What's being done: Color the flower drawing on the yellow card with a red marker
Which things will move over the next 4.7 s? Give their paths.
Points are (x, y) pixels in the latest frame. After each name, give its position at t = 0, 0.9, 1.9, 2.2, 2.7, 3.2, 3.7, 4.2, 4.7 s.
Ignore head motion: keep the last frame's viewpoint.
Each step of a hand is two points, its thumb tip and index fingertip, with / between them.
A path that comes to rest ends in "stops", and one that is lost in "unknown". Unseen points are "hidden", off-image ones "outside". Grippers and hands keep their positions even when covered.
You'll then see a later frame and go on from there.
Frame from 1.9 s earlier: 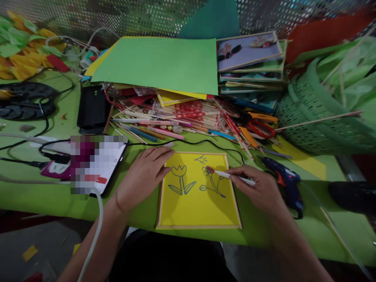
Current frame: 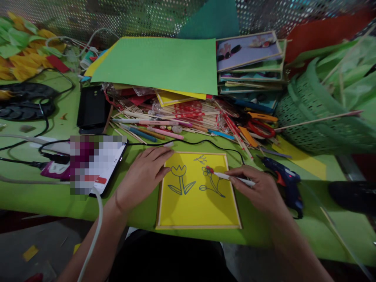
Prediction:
white marker with red ends: (236, 179) (236, 176) (233, 179) (233, 178) (232, 178) (232, 178) (233, 178) (235, 177) (244, 165)
right hand: (230, 177)/(225, 177) (227, 175)/(226, 171) (228, 178)/(225, 177) (227, 178)/(225, 177) (227, 178)/(224, 177) (227, 178)/(224, 177) (227, 178)/(224, 178) (229, 176)/(226, 173) (231, 168)/(230, 159)

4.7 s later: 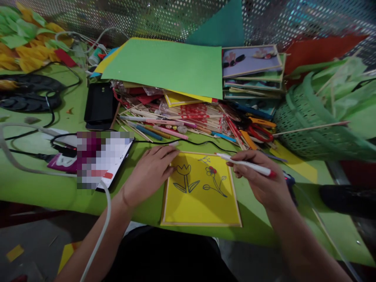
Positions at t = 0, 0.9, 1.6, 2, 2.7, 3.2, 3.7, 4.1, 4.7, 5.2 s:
white marker with red ends: (247, 164) (234, 167) stops
right hand: (235, 167)/(234, 159) (224, 164)/(227, 167) (223, 165)/(226, 167) stops

